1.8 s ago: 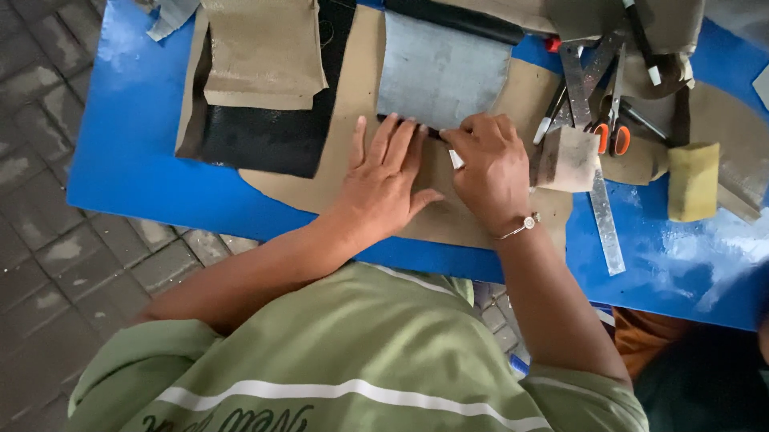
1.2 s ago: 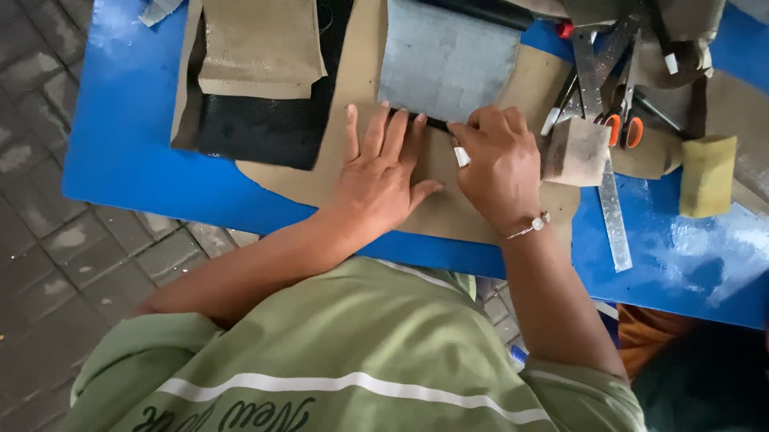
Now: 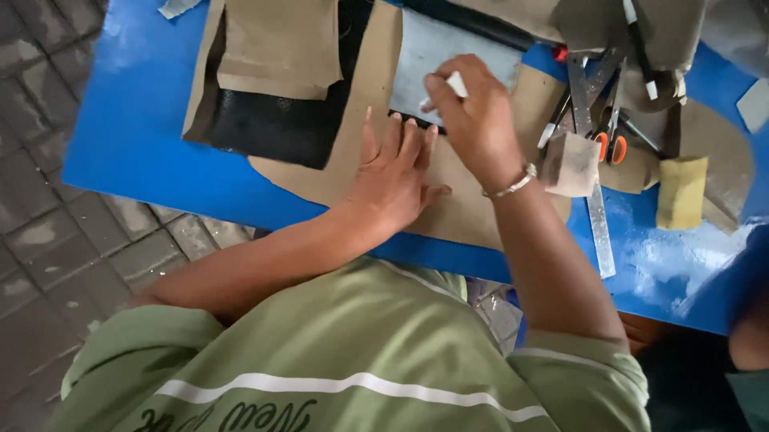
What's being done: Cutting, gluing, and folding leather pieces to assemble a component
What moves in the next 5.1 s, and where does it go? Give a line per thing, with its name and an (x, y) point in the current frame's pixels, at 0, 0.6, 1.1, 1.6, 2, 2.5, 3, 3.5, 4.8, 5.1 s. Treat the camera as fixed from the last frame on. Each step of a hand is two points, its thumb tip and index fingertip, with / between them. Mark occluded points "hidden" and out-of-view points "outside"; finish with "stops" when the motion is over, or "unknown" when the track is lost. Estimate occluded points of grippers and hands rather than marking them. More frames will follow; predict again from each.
black leather piece with grey backing: (447, 54) (454, 62) (456, 70) (460, 56) (458, 72) (460, 69) (463, 70) (465, 68) (461, 73) (461, 76)
small white glue bottle: (449, 90) (460, 98) (503, 123) (441, 94) (518, 123) (471, 152) (468, 153) (469, 151) (475, 155) (477, 159)
left hand: (446, 191)/(432, 127) (445, 190)/(436, 129) (448, 191)/(436, 130) (444, 187)/(430, 139) (448, 191)/(435, 135) (417, 150)/(426, 129) (405, 110)/(407, 127) (411, 103)/(416, 115) (393, 112)/(403, 122) (387, 116)/(411, 121)
right hand: (433, 78)/(435, 86) (441, 89)/(446, 98) (484, 108)/(489, 111) (424, 88)/(432, 89) (500, 112)/(500, 117) (466, 143)/(467, 138) (480, 143)/(470, 136) (489, 135)/(475, 137) (489, 150)/(469, 140) (487, 151)/(462, 137)

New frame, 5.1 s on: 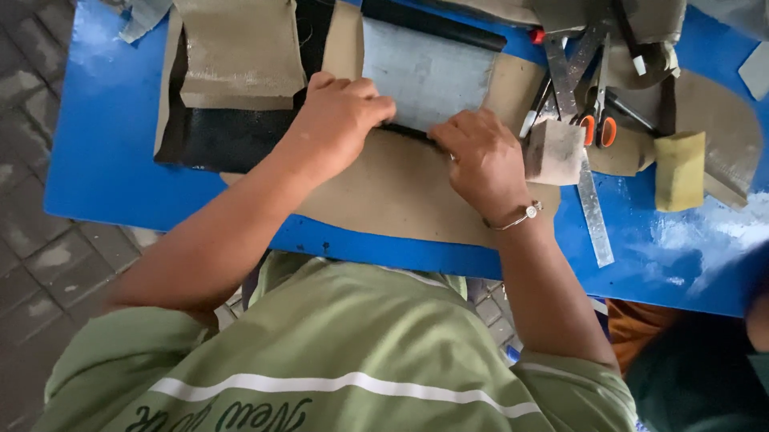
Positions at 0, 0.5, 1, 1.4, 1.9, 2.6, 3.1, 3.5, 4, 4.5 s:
black leather piece with grey backing: (428, 72) (425, 76) (411, 62) (432, 57) (420, 66) (422, 72) (424, 55) (422, 74) (428, 71) (429, 70)
small white glue bottle: (452, 156) (458, 158) (409, 78) (384, 87) (435, 107) (467, 124) (401, 95) (485, 122) (440, 143) hidden
left hand: (358, 120)/(383, 123) (426, 181)/(422, 140) (423, 189)/(425, 135) (419, 184)/(406, 149) (431, 197)/(427, 139) (433, 196)/(430, 137) (428, 194)/(412, 145) (429, 196)/(423, 145) (379, 127)/(380, 127) (382, 115)/(388, 118)
right hand: (462, 146)/(434, 135) (449, 147)/(436, 142) (407, 67)/(404, 89) (366, 81)/(372, 88) (413, 102)/(421, 103) (445, 113)/(452, 118) (381, 92)/(389, 96) (465, 120)/(475, 120) (439, 139)/(445, 138) (453, 133)/(441, 129)

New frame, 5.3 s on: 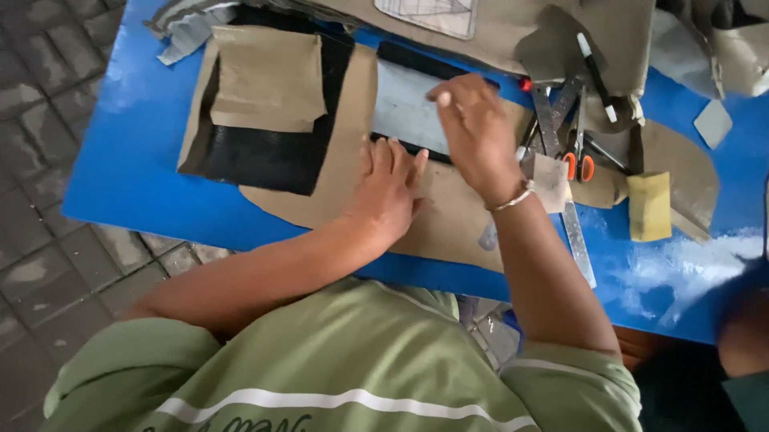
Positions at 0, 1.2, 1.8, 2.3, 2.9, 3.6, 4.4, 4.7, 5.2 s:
black leather piece with grey backing: (421, 100) (428, 101) (435, 106) (436, 105) (435, 113) (432, 110) (439, 101) (430, 112) (449, 100)
left hand: (426, 202)/(425, 148) (433, 207)/(418, 154) (407, 159)/(407, 159) (394, 143)/(398, 148) (395, 150)/(393, 151) (429, 203)/(430, 154) (413, 198)/(413, 165) (431, 218)/(430, 158) (424, 212)/(421, 160)
right hand: (441, 95)/(429, 98) (423, 122)/(421, 129) (447, 166)/(448, 158) (466, 167)/(450, 158) (459, 167)/(452, 162) (460, 137)/(456, 130) (393, 111)/(393, 114) (451, 135)/(452, 131) (408, 117)/(405, 109)

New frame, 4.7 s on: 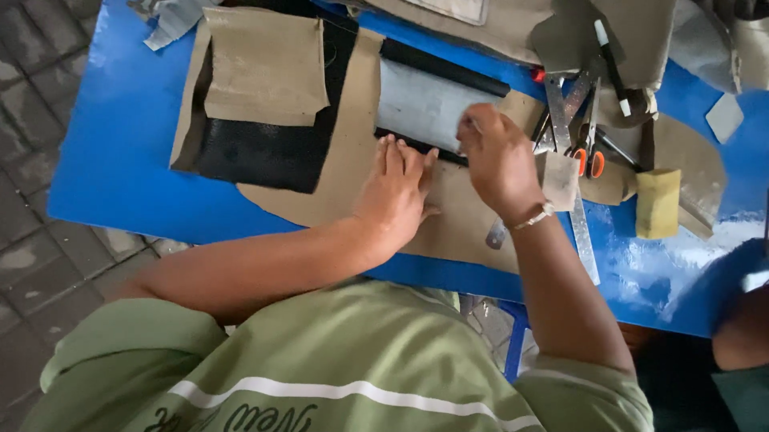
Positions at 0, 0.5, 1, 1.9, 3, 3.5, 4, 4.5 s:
black leather piece with grey backing: (437, 103) (458, 91) (442, 105) (445, 105) (426, 102) (406, 90) (419, 95) (436, 105)
small white glue bottle: hidden hidden hidden hidden (473, 93) (419, 101) (434, 108) (482, 126)
left hand: (436, 215)/(436, 152) (429, 209)/(426, 155) (427, 169)/(427, 153) (393, 133)/(406, 140) (433, 192)/(434, 140) (433, 195)/(429, 146) (432, 200)/(423, 150) (435, 203)/(428, 149)
right hand: (460, 130)/(461, 125) (415, 110)/(412, 101) (478, 147)/(469, 140) (479, 165)/(459, 150) (465, 95)/(462, 71) (418, 97)/(413, 88) (424, 108)/(423, 97) (471, 122)/(472, 115)

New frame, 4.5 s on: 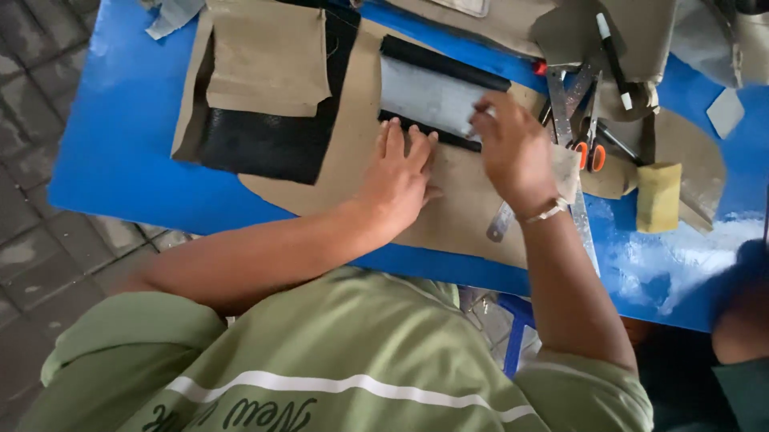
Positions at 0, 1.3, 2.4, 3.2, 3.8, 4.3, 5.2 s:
black leather piece with grey backing: (439, 95) (445, 97) (445, 98) (442, 101) (431, 99) (392, 92) (479, 106)
small white glue bottle: (485, 115) hidden hidden hidden (479, 97) (404, 82) (390, 87)
left hand: (437, 194)/(431, 139) (433, 177)/(428, 141) (415, 125)/(410, 135) (451, 195)/(449, 134) (451, 202)/(449, 137) (454, 202)/(446, 149) (456, 201)/(441, 157)
right hand: (474, 112)/(476, 105) (490, 124)/(483, 109) (470, 144)/(468, 146) (472, 142)/(470, 121) (476, 93)/(473, 81) (396, 85)/(397, 73) (383, 88)/(381, 73)

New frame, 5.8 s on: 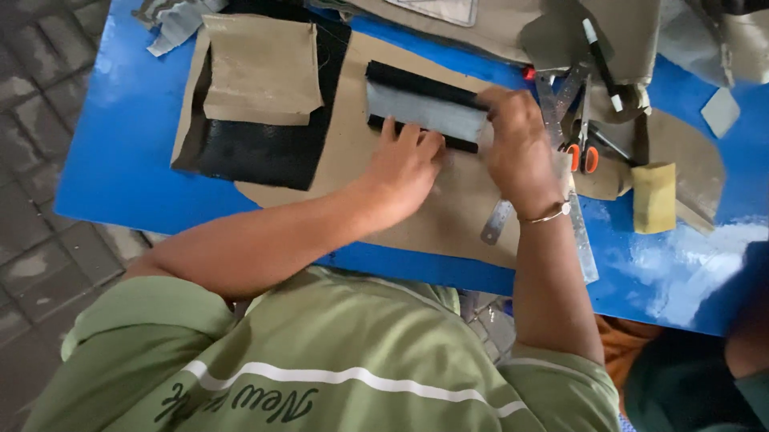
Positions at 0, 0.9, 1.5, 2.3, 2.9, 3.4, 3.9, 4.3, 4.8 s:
black leather piece with grey backing: (428, 108) (432, 116) (422, 108) (408, 108) (418, 112) (465, 116) (422, 113) (424, 105) (434, 127)
small white glue bottle: (488, 132) hidden hidden (439, 98) (469, 115) (373, 92) (488, 119) (495, 112) hidden
left hand: (427, 178)/(430, 155) (394, 130)/(409, 130) (425, 166)/(434, 142) (442, 197)/(439, 139) (437, 198)/(433, 144) (443, 198)/(433, 161) (440, 204)/(432, 144) (432, 159)/(434, 129) (422, 144)/(422, 144)
right hand: (503, 132)/(479, 105) (472, 148)/(457, 140) (453, 141)/(457, 133) (435, 89)/(435, 83) (465, 114)/(466, 99) (375, 92)/(371, 80) (483, 114)/(484, 105) (488, 118)/(487, 98) (456, 157)/(457, 143)

